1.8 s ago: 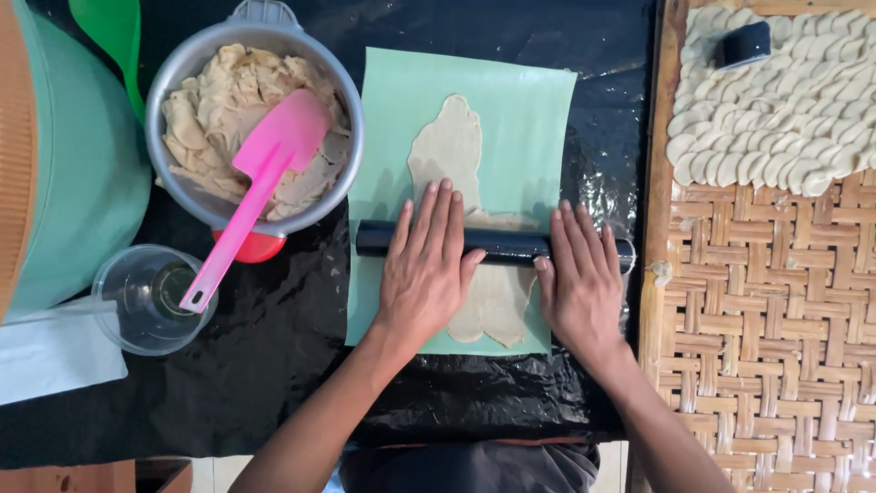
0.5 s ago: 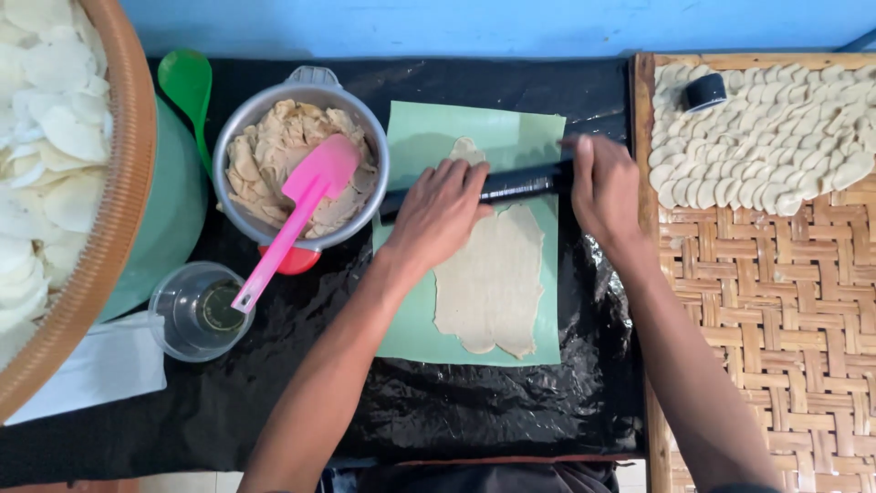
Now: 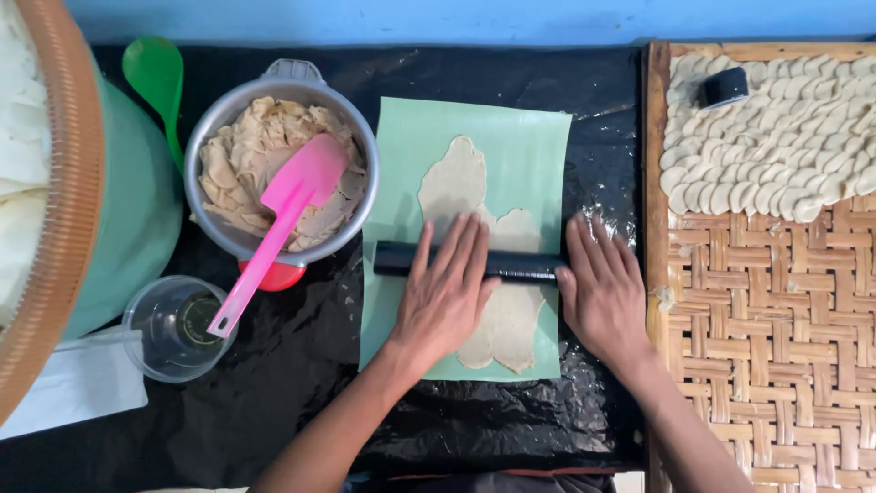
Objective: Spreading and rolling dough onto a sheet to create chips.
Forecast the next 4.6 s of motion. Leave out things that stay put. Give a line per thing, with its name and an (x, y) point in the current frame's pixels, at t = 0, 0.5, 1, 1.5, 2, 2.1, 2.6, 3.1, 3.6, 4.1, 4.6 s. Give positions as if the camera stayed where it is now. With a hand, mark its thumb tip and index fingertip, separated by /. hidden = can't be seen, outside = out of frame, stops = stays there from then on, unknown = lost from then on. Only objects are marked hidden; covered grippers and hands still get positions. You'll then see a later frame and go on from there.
black rolling pin: (495, 266) (496, 214) (500, 264) (501, 256) (501, 297) (503, 296) (504, 316) (507, 337) (387, 247) (356, 259) (331, 274)
pink spatula: (282, 227) (282, 227) (282, 227) (282, 227) (282, 227) (282, 227) (282, 227) (282, 227) (282, 227) (282, 227) (259, 209)
light green plastic sheet: (465, 238) (465, 238) (465, 238) (465, 238) (465, 238) (465, 238) (465, 238) (465, 238) (470, 218) (515, 235) (519, 255)
flattened sheet of dough: (479, 260) (479, 260) (479, 260) (479, 260) (479, 260) (479, 260) (479, 260) (479, 260) (483, 245) (529, 259) (532, 274)
left hand: (496, 283)/(486, 229) (505, 171)/(470, 111) (502, 285)/(462, 226) (487, 221)/(458, 171) (497, 291)/(458, 233) (482, 236)/(445, 182) (478, 298)/(447, 242) (473, 366)/(462, 322) (374, 323)/(337, 304) (370, 332)/(337, 304) (264, 200)/(246, 181)
right hand: (562, 267)/(571, 225) (566, 152)/(587, 114) (560, 268)/(591, 217) (556, 214)/(575, 170) (560, 294)/(581, 250) (557, 251)/(575, 206) (558, 316)/(587, 267) (567, 386)/(590, 353) (566, 333)/(558, 305) (614, 349)/(613, 327) (402, 305)/(405, 268)

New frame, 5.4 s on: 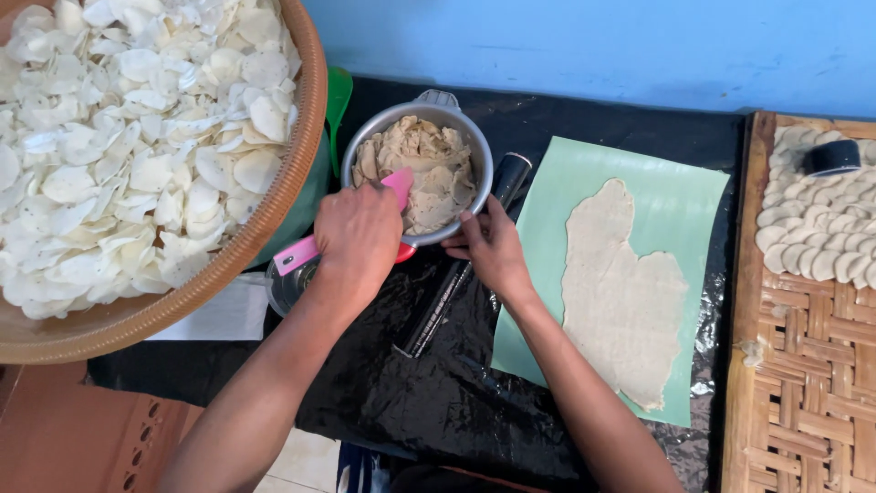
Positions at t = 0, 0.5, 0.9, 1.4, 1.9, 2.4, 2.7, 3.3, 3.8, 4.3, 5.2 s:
pink spatula: (356, 223) (375, 211) (390, 219) (397, 231) (394, 234) (400, 219) (446, 296) (467, 352) (461, 357) (461, 358) (468, 345)
small lump of dough: hidden hidden hidden (461, 202) (459, 204) (458, 159) (492, 242) (525, 335) (522, 338) (526, 340) (532, 335)
left hand: (379, 206)/(377, 217) (413, 194)/(395, 212) (422, 207)/(413, 215) (432, 205)/(420, 219) (425, 205)/(415, 222) (422, 190)/(421, 220) (449, 292)/(446, 292) (453, 368)/(497, 331) (447, 374)/(493, 335) (446, 373)/(495, 342) (457, 365)/(496, 328)
right hand: (463, 213)/(465, 198) (463, 219)/(474, 187) (465, 218)/(482, 184) (463, 225)/(477, 189) (456, 233)/(477, 191) (458, 242)/(483, 202) (525, 386)/(538, 339) (629, 412)/(664, 409) (658, 415)/(682, 389) (658, 406)/(672, 385) (657, 406)/(672, 384)

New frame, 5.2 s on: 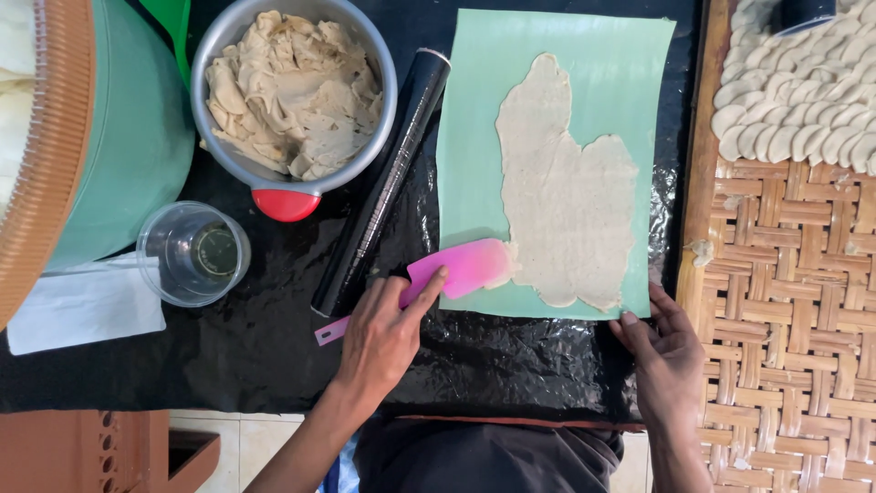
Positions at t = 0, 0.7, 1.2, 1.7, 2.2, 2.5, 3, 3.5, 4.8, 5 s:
black rolling pin: (382, 181) (382, 181) (382, 181) (403, 183) (496, 282) (498, 275) (501, 228) (498, 236) (504, 281) (506, 274)
pink spatula: (415, 286) (385, 279) (263, 131) (280, 141) stops
left hand: (405, 311)/(443, 266) (400, 299)/(411, 260) (304, 139)/(275, 105) (392, 256)/(351, 212) (425, 316)/(452, 269) (468, 297)/(445, 236) (473, 203)/(438, 147) (457, 270)/(454, 221) (462, 295)/(460, 250) (453, 289)/(464, 239)
right hand: (628, 315)/(644, 286) (629, 315)/(643, 285) (628, 320)/(649, 288) (632, 322)/(651, 286) (556, 300)/(577, 244) (548, 280)/(572, 217) (560, 165)/(598, 113) (563, 205)/(573, 166) (539, 290)/(563, 235) (540, 288)/(572, 227)

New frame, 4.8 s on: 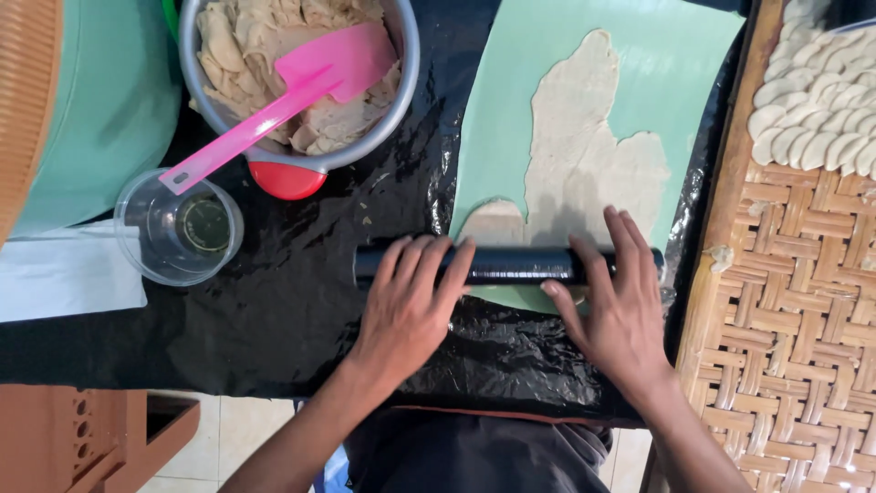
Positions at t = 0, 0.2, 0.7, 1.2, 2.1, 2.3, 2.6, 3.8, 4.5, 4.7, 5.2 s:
black rolling pin: (508, 266) (510, 258) (502, 286) (517, 272) (522, 276) (532, 280) (534, 265) (534, 241) (564, 158) (566, 158) (571, 197)
light green plastic sheet: (582, 153) (582, 153) (582, 153) (582, 153) (582, 153) (582, 153) (582, 153) (582, 153) (582, 153) (582, 153) (584, 211)
flattened sheet of dough: (591, 178) (591, 178) (591, 178) (591, 178) (591, 178) (591, 178) (591, 178) (591, 178) (591, 178) (591, 178) (576, 246)
left hand: (465, 283)/(468, 236) (456, 275)/(473, 225) (452, 305)/(454, 270) (474, 291)/(469, 239) (456, 291)/(453, 247) (466, 298)/(461, 253) (476, 282)/(456, 220) (480, 255)/(465, 194) (535, 62)/outside (537, 89)/(522, 39) (499, 227)/(503, 165)
right hand: (547, 281)/(580, 226) (548, 278)/(590, 218) (554, 312)/(573, 274) (566, 288)/(579, 240) (553, 297)/(589, 253) (562, 297)/(596, 261) (566, 278)/(609, 224) (548, 255)/(578, 204) (595, 62)/outside (585, 21)/outside (601, 66)/(619, 20)

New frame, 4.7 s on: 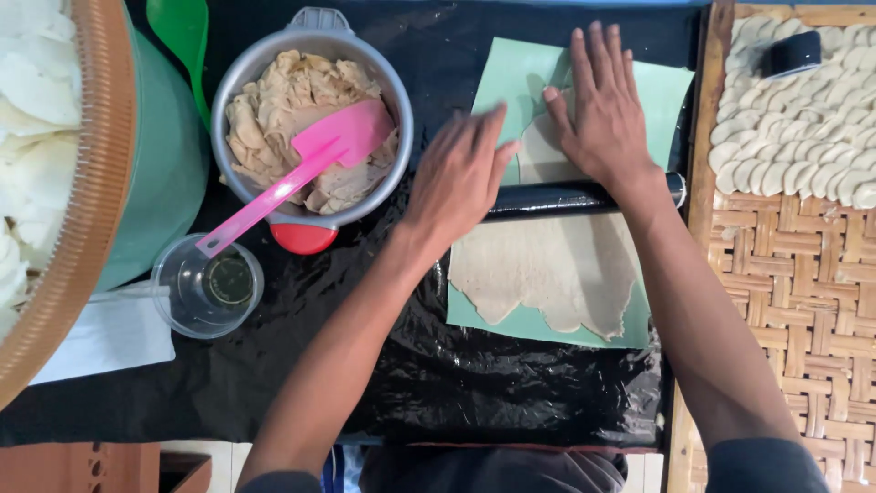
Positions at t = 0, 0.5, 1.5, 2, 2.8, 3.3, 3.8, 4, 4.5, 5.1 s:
black rolling pin: (547, 199) (554, 232) (543, 243) (532, 262) (545, 191) (549, 188) (530, 246) (526, 227) (550, 167) (542, 165)
light green plastic sheet: (564, 194) (569, 244) (561, 238) stops
flattened sheet of dough: (558, 230) (564, 278) (547, 262) stops
left hand: (513, 143)/(497, 105) (492, 261)/(491, 207) (507, 203)/(479, 141) (496, 287)/(489, 241) (523, 144)/(489, 81) (511, 214)/(516, 166) (499, 276)/(495, 233) (500, 246)/(487, 188) (527, 95)/(493, 28) (522, 191)/(534, 130)
right hand: (550, 87)/(585, 29) (566, 121)/(578, 85) (548, 196)/(577, 143) (547, 241)/(579, 188) (563, 129)/(592, 75) (557, 102)/(560, 96) (575, 252)/(585, 214) (564, 229)/(582, 179) (584, 90)/(611, 43) (668, 88)/(651, 87)

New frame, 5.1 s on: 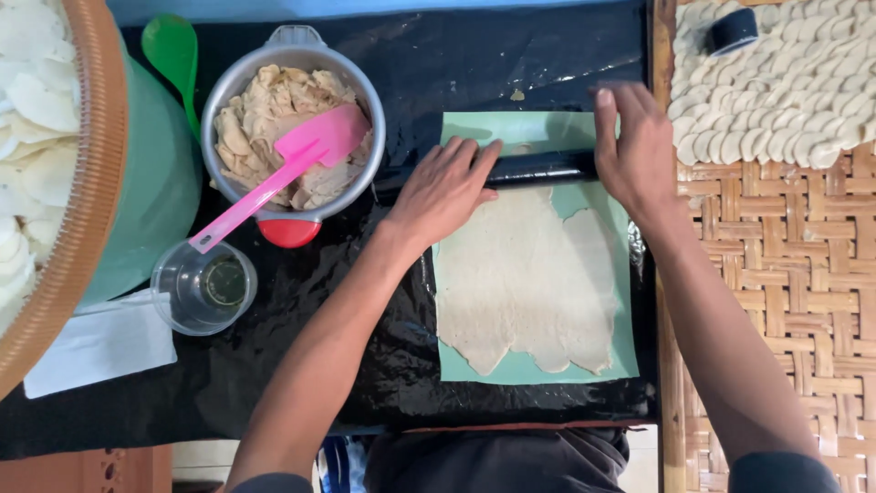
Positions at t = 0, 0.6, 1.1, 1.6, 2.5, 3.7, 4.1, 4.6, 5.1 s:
black rolling pin: (509, 173) (498, 251) (500, 168) (504, 238) (512, 288) (503, 207) (441, 225) (434, 230) (434, 230)
pink spatula: (282, 177) (282, 177) (282, 177) (282, 177) (282, 177) (282, 177) (282, 177) (261, 150) (213, 128)
left hand: (494, 199)/(497, 142) (491, 277)/(482, 234) (496, 96)/(450, 34) (507, 264)/(463, 204) (506, 329)/(480, 273) (483, 236)/(469, 191) (452, 248)/(422, 213) (264, 142)/(254, 126) (234, 117)/(207, 97)
right hand: (611, 91)/(599, 91) (552, 262)/(574, 208) (559, 67)/(587, 17) (560, 229)/(595, 173) (579, 310)/(604, 256) (562, 113)/(590, 66) (497, 155)/(509, 98) (404, 166)/(402, 112) (352, 120)/(367, 65)

